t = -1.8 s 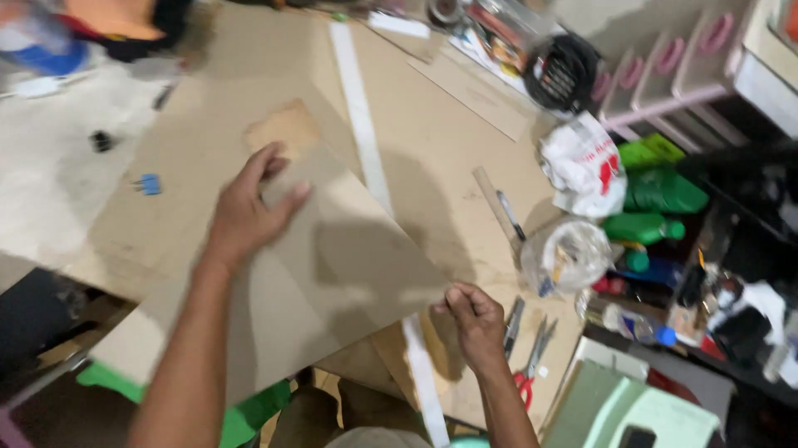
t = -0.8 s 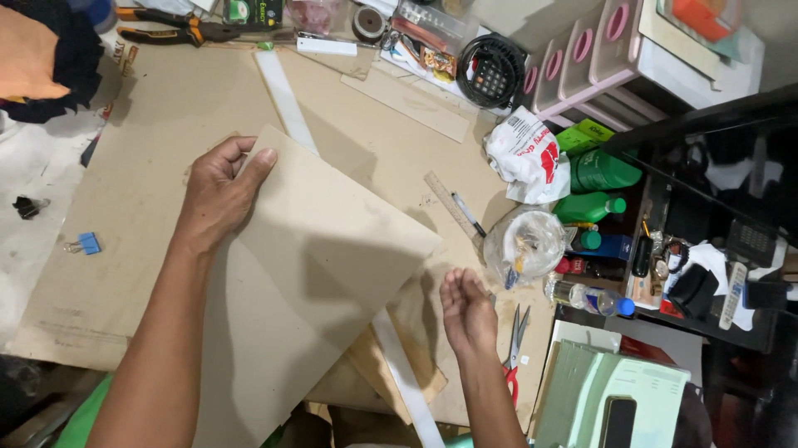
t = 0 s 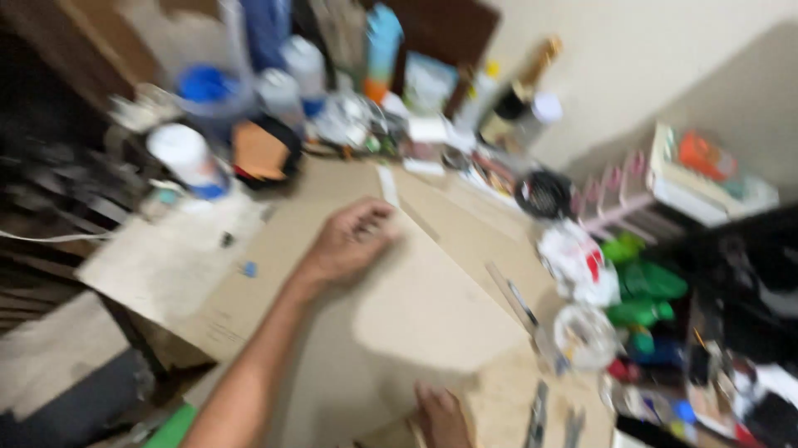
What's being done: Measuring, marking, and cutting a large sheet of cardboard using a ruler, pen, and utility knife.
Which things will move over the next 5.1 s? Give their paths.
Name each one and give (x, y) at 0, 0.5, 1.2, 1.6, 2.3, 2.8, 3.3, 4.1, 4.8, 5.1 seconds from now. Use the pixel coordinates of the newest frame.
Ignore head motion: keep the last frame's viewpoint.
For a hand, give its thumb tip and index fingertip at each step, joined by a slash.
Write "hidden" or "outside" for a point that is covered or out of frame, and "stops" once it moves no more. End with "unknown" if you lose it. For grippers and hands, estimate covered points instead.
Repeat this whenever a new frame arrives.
large cardboard sheet: (368, 348) (326, 394) outside outside outside outside outside outside (336, 399) (318, 372)
long white straightedge: (390, 193) (390, 193) (390, 193) (390, 193) (390, 193) (390, 193) (390, 193) (390, 193) (390, 193) (401, 277)
left hand: (393, 233)/(392, 220) (134, 222)/(173, 222) unknown
right hand: (410, 412)/(417, 389) (430, 434)/(418, 440) outside outside outside outside outside outside (440, 408)/(431, 405) (429, 421)/(445, 400)

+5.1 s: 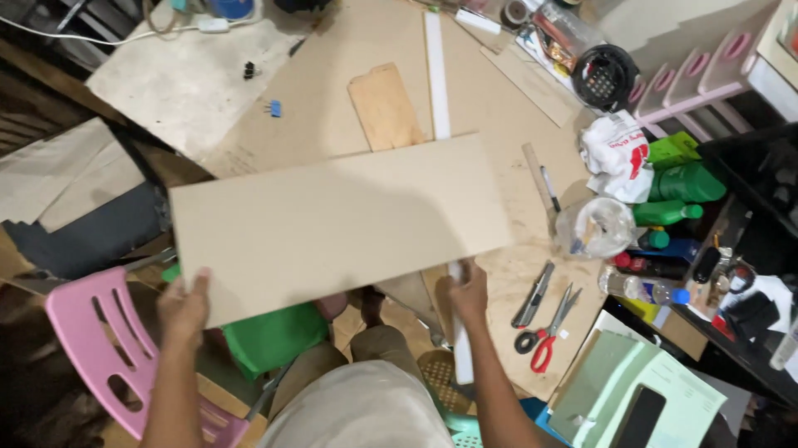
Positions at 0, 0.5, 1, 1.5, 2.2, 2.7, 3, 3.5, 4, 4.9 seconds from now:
large cardboard sheet: (339, 227) (296, 212) (300, 208) (320, 198) (314, 204) (325, 194) stops
long white straightedge: (443, 134) (475, 210) (511, 212) stops
clear plastic ruler: (540, 183) (540, 183) (540, 183) (546, 170) (548, 178) (444, 132) (433, 143) (422, 145) (424, 143) (432, 141)
black-capped marker: (550, 188) (550, 188) (550, 188) (550, 168) (578, 153) stops
left hand: (208, 271)/(199, 274) (151, 254)/(156, 258) (208, 249)/(176, 245) (362, 265)/(358, 244) (401, 239)/(397, 215) (406, 180)/(401, 148) (397, 182)/(399, 167) (400, 182)/(399, 166) (401, 183)/(400, 166) (405, 187)/(403, 168)
right hand: (443, 276)/(459, 263) (498, 300)/(495, 292) (540, 221)/(536, 218) (553, 186)/(553, 179) (547, 182)/(555, 173) (435, 150)/(418, 130) (494, 152)/(489, 151) (479, 145)/(477, 141) (473, 144)/(478, 138) (480, 141)/(486, 137)

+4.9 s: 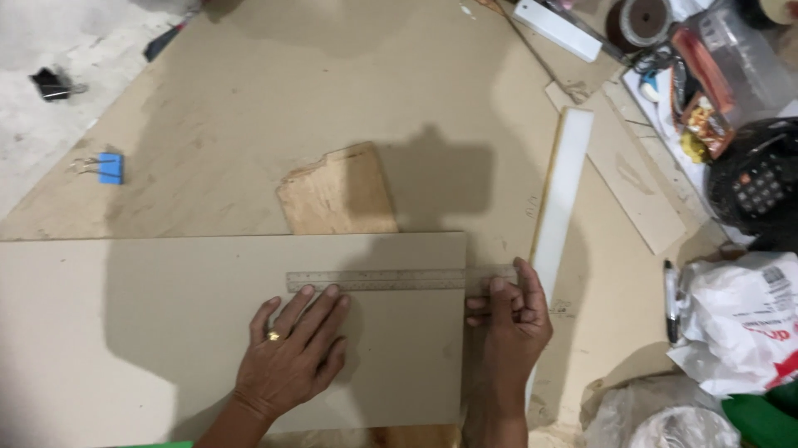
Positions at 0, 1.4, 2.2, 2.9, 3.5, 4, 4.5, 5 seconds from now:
clear plastic ruler: (401, 279) (400, 278) (396, 278) (399, 258) (396, 254) (399, 254) stops
left hand: (342, 339)/(346, 301) (340, 336)/(345, 300) (328, 343)/(333, 300) (339, 321)/(337, 277) (347, 319)/(341, 272) stops
right hand: (498, 280)/(514, 261) (498, 277)/(521, 260) (497, 274)/(516, 263) (495, 257)/(517, 244) (497, 254)/(513, 240) (502, 253)/(517, 237) stops

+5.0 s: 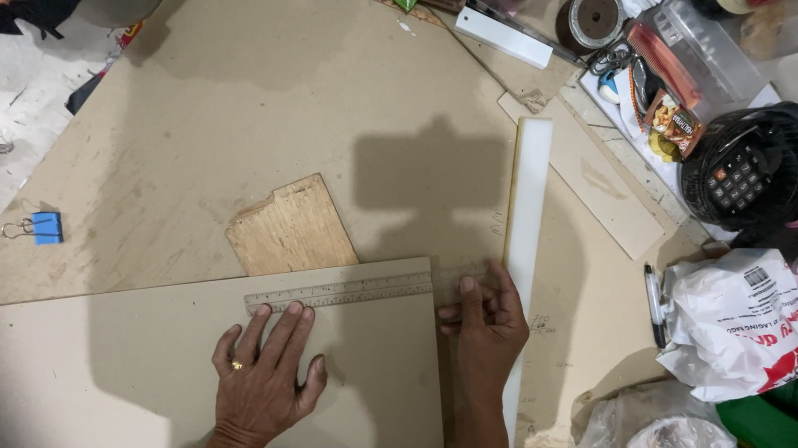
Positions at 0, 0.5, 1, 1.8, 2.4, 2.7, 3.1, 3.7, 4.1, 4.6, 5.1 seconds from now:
left hand: (319, 357)/(309, 313) (317, 355)/(309, 313) (317, 357)/(308, 312) (314, 362)/(305, 316) (304, 365)/(298, 317) (304, 365)/(299, 318) (315, 361)/(306, 315) (314, 358)/(305, 312) (318, 354)/(307, 310) stops

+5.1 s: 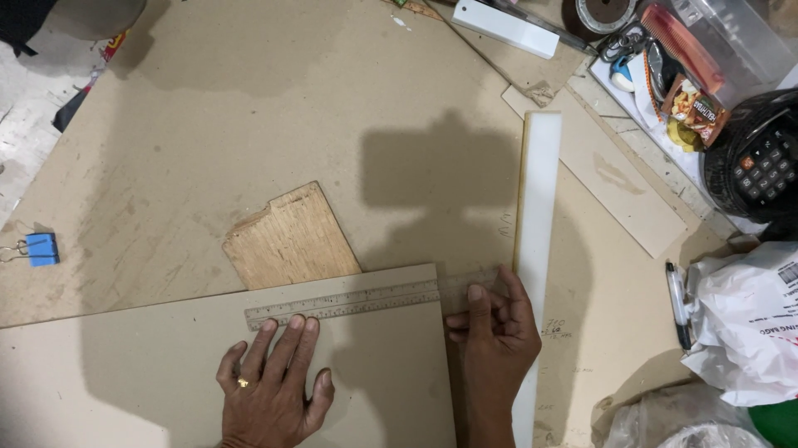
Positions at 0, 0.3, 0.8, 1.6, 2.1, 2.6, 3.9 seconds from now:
clear plastic ruler: (372, 299) (371, 298) (372, 296) (365, 315) (357, 307) (364, 319) (312, 316)
left hand: (327, 370)/(314, 324) (327, 369)/(314, 324) (327, 368)/(316, 323) (326, 397)/(314, 338) (317, 379)/(302, 326) (321, 384)/(309, 340) (297, 376)/(281, 329)
right hand: (476, 287)/(500, 266) (476, 289)/(499, 267) (478, 287)/(498, 265) outside outside outside (387, 333)/(391, 327)

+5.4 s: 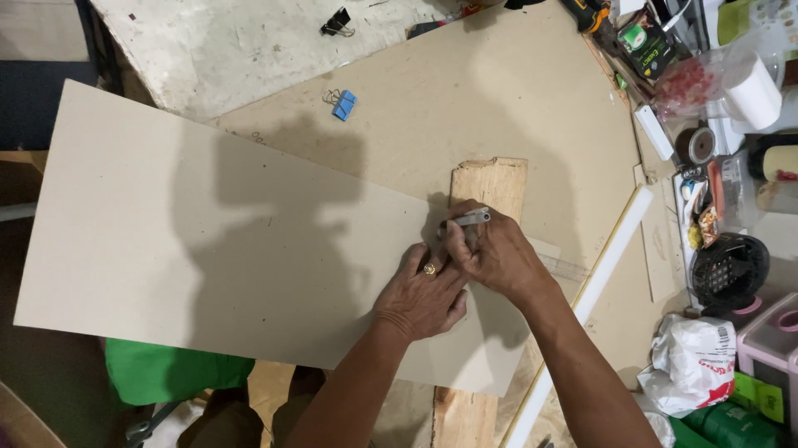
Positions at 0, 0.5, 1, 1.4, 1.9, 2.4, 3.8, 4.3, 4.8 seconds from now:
clear plastic ruler: (539, 260) (493, 247) (517, 256) (518, 256) (442, 282) (429, 263) (436, 283) (495, 282) (508, 282)
grey pen: (468, 219) (524, 209) (601, 281) (608, 278) (541, 303) (534, 287) (537, 310) (586, 312) (592, 309)
left hand: (470, 291)/(461, 273) (470, 290)/(474, 258) (462, 300)/(470, 254) (461, 300)/(469, 254) (387, 318)/(397, 282) (376, 301)/(385, 264) (381, 320)/(394, 287) (451, 316)/(460, 280) (463, 314)/(470, 278)
right hand: (450, 225)/(447, 214) (496, 217)/(488, 215) (588, 280)/(575, 284) (581, 277)/(580, 280) (519, 298)/(522, 292) (509, 283)/(513, 281) (516, 302)/(521, 295) (567, 302)/(569, 298) (571, 299)/(575, 294)

